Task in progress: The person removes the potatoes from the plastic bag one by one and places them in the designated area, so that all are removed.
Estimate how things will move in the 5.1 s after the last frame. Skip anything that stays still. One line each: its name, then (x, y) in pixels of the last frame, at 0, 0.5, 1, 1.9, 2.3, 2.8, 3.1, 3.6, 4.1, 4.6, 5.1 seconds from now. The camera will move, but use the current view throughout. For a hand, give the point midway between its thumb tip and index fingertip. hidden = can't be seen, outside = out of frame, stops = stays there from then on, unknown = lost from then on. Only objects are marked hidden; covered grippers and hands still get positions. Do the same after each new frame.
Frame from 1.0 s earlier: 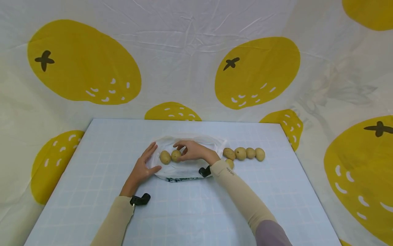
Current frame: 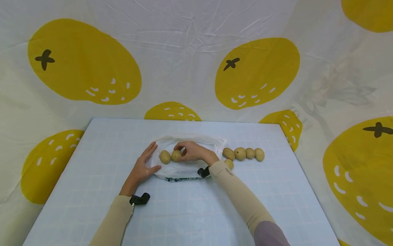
round yellow-brown potato: (176, 156) (180, 155) (185, 153) (199, 153) (205, 155) (213, 157) (219, 158) (226, 160) (233, 163) (240, 164) (242, 165)
right hand: (175, 157) (178, 156) (184, 154) (198, 154) (205, 156) (214, 158) (219, 159) (226, 160) (232, 164) (240, 164) (243, 166)

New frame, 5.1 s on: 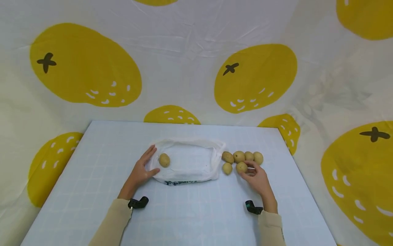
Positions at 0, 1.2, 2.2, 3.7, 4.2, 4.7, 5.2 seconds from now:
right hand: (242, 169) (240, 169) (244, 166) (218, 150) (208, 151) (192, 153) (177, 155)

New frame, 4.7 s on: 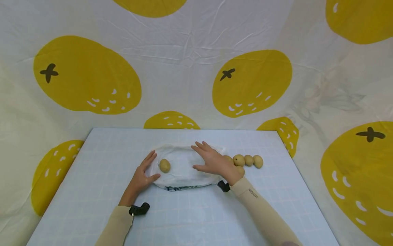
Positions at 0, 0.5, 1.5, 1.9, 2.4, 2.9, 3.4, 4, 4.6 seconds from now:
oval yellow-brown potato: (165, 165) (165, 165) (164, 166) (164, 166) (164, 165) (164, 166) (165, 163) (170, 158) (178, 156)
right hand: (192, 158) (177, 160) (163, 167) (161, 168) (161, 167) (161, 167) (163, 164) (167, 159) (175, 158)

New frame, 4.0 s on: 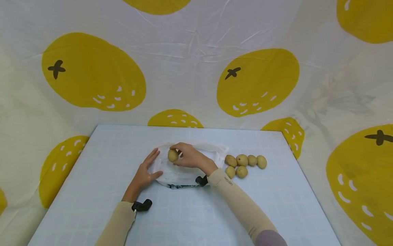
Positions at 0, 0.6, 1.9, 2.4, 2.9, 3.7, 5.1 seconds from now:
oval yellow-brown potato: (173, 156) (181, 154) (223, 159) (232, 162) (243, 166) (251, 168) (253, 172)
right hand: (170, 158) (178, 156) (223, 161) (231, 165) (243, 167) (251, 169) (253, 174)

